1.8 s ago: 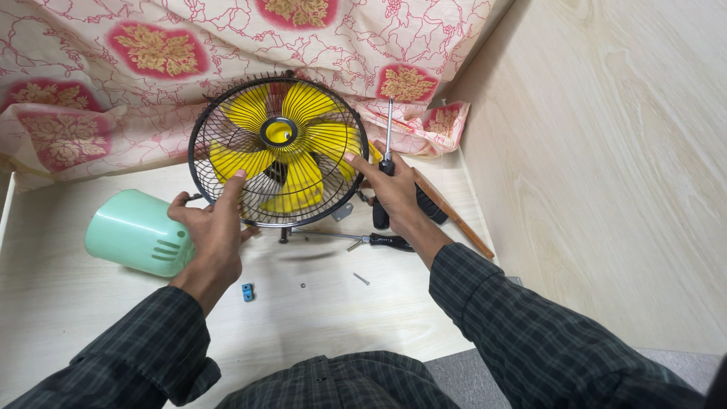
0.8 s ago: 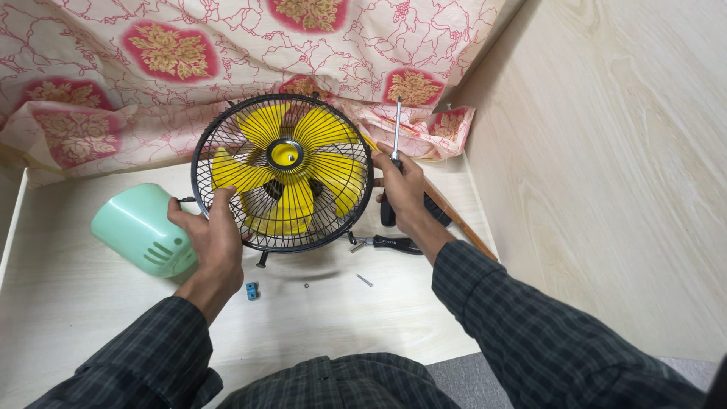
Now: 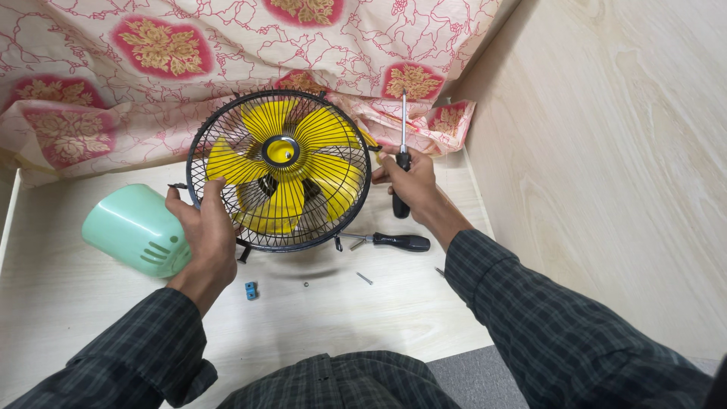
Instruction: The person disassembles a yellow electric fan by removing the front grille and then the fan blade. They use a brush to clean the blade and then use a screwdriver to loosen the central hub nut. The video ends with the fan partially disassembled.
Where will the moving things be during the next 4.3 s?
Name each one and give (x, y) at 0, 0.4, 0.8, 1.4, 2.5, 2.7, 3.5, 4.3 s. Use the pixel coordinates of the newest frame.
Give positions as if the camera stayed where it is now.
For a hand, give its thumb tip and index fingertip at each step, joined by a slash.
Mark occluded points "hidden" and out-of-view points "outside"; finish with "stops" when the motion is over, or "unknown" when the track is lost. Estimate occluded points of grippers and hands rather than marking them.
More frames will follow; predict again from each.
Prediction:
black-handled screwdriver: (403, 158) (393, 163) (392, 162) (390, 163) (385, 161) (385, 159) (370, 151) (391, 130)
left hand: (218, 180)/(170, 189) (218, 183)/(174, 181) (213, 183)/(162, 175) (226, 183)/(170, 189) (227, 173)/(200, 183) (228, 174)/(209, 185) (218, 171)/(216, 194) (185, 157)/(194, 185)
right hand: (381, 156)/(380, 153) (373, 150)/(367, 161) (371, 150)/(371, 163) (372, 151)/(372, 164) (346, 156)/(363, 169) (344, 155)/(363, 165) (322, 164)/(355, 158) (352, 119)/(363, 136)

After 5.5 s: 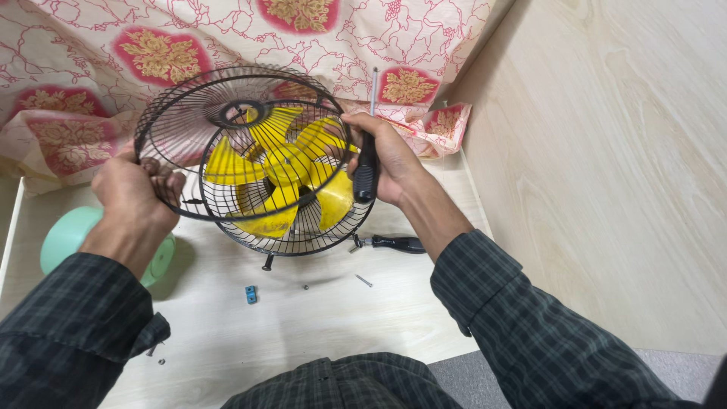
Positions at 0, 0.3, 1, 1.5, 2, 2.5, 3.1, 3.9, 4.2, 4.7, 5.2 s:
black wire front fan grille: (242, 136) (202, 137) (164, 104) (181, 112) (150, 113) (144, 138) (142, 166) (138, 181) stops
black-handled screwdriver: (368, 141) (334, 132) (326, 136) (341, 159) (351, 159) (346, 158) (346, 158) (377, 167) (411, 171) (396, 200) (388, 202)
left hand: (136, 143)/(141, 151) (105, 187)/(118, 169) (90, 160)/(87, 148) (88, 139)/(82, 148) (68, 185)/(39, 190) (84, 201)/(96, 207) (101, 202)/(68, 213) (255, 179)/(253, 166) (286, 209)/(282, 181) (281, 208)/(277, 183) (277, 208)/(273, 182)
right hand: (348, 116)/(354, 127) (317, 108)/(313, 111) (310, 113)/(302, 118) (313, 149)/(314, 150) (321, 152)/(322, 152) (318, 155)/(326, 156) (319, 155)/(324, 156) (350, 177)/(363, 172) (399, 161)/(396, 168) (385, 210)/(402, 193) (420, 188)/(437, 182)

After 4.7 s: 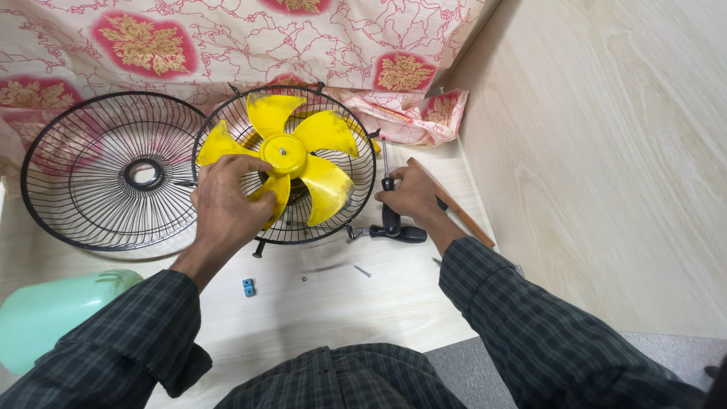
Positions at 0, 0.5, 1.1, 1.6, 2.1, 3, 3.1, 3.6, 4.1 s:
black-handled screwdriver: (376, 232) (376, 232) (376, 232) (365, 249) (371, 235) stops
wooden brush with black bristles: (446, 201) (427, 184) (437, 198) (437, 198) (426, 191) (412, 158) (394, 152) (365, 191) (360, 184)
left hand: (270, 199)/(266, 173) (266, 199)/(261, 171) (267, 196)/(261, 173) (267, 195)/(262, 173) (246, 181)/(228, 159) (265, 200)/(252, 202) (267, 199)/(254, 200) (286, 194)/(255, 215) (286, 196)/(258, 214)
right hand: (377, 199)/(394, 181) (413, 175)/(430, 169) (389, 241)/(395, 228) (384, 264)/(378, 247) (412, 204)/(427, 189) (402, 184)/(426, 147) (383, 183)/(404, 138) (337, 214)/(357, 167) (330, 210)/(353, 164)

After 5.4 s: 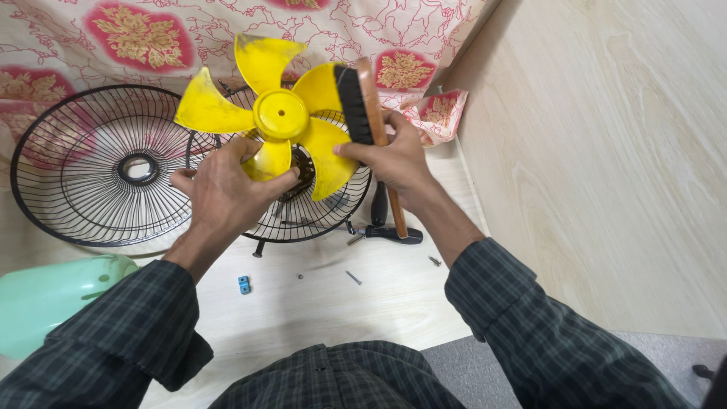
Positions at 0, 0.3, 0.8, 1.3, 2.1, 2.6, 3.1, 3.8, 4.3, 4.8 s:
yellow fan blade: (281, 115) (271, 114) (282, 121) (291, 120) (276, 115) (251, 149) (243, 156) (241, 153) (236, 156) (217, 151)
wooden brush with black bristles: (370, 125) (437, 154) (422, 186) (425, 186) (437, 186) (437, 186) (437, 186) (427, 180) (427, 179) (416, 179)
left hand: (294, 181)/(253, 153) (289, 178)/(252, 157) (297, 186)/(260, 160) (307, 186)/(270, 157) (211, 119)/(247, 126) (215, 132)/(243, 106) (195, 135)/(248, 131) (190, 136)/(240, 132) (175, 143)/(223, 133) (154, 134)/(209, 114)
right hand: (342, 150)/(366, 122) (425, 123)/(427, 154) (400, 195)/(434, 181) (346, 142)/(349, 140) (339, 146)/(335, 147) (321, 163)/(315, 161) (406, 122)/(400, 135) (426, 205)/(433, 176) (428, 200)/(436, 174) (417, 206)/(427, 176)

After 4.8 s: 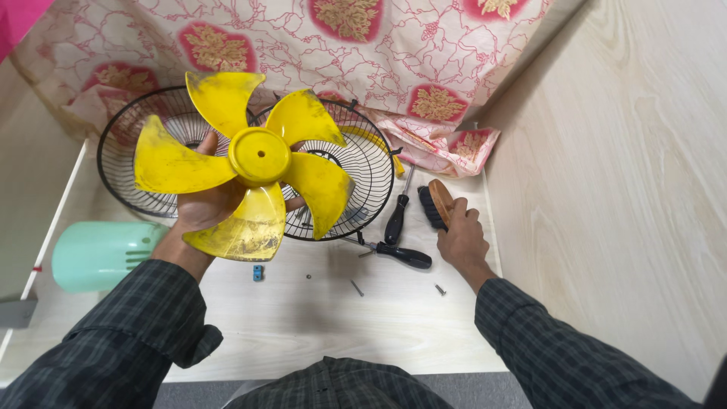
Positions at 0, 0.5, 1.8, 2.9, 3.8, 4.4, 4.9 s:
yellow fan blade: (259, 156) (253, 144) (237, 141) (245, 152) (227, 138) (221, 127) (222, 135)
wooden brush with black bristles: (443, 210) (443, 208) (445, 184) (225, 143) (224, 131) (224, 116) (204, 142)
left hand: (206, 133)/(258, 121) (196, 119)/(259, 113) (195, 125)/(229, 120) (221, 133)/(256, 123) (198, 120)/(237, 109) (190, 112)/(243, 105) (181, 121)/(259, 119)
right hand: (440, 235)/(454, 207) (444, 231)/(457, 204) (443, 210)/(467, 175) (268, 162)/(315, 113) (252, 176)/(292, 128) (259, 164)/(301, 114) (230, 187)/(278, 126)

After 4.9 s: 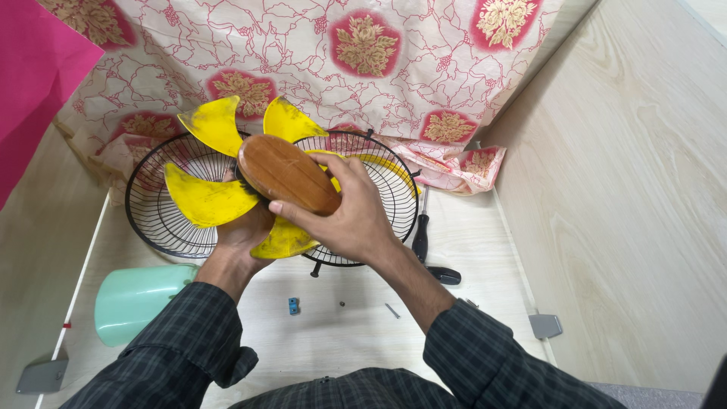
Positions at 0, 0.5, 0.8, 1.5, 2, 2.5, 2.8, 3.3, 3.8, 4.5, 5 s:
yellow fan blade: (261, 170) (262, 166) (264, 170) (271, 163) (276, 161) (264, 152) (255, 152) (247, 162) (280, 176) stops
wooden brush with black bristles: (295, 180) (322, 173) (315, 183) (335, 169) (329, 149) (342, 153) (332, 169) (324, 169) (312, 163) (322, 150) (315, 162)
left hand: (228, 161)/(292, 154) (232, 156)/(276, 148) (234, 165)/(286, 156) (239, 154)/(286, 146) (243, 153)/(293, 145) (231, 145)/(282, 134) (222, 147)/(267, 136) (212, 154)/(260, 142) (260, 165)/(284, 149) (264, 162)/(313, 155) (271, 167)/(291, 156)
right hand: (276, 215)/(311, 159) (302, 200)/(336, 158) (296, 211)/(327, 170) (316, 189)/(346, 156) (311, 174)/(344, 135) (325, 174)/(352, 143) (313, 195)/(345, 155) (303, 200)/(334, 150) (297, 193)/(324, 150) (305, 175)/(335, 136) (298, 191)/(330, 148)

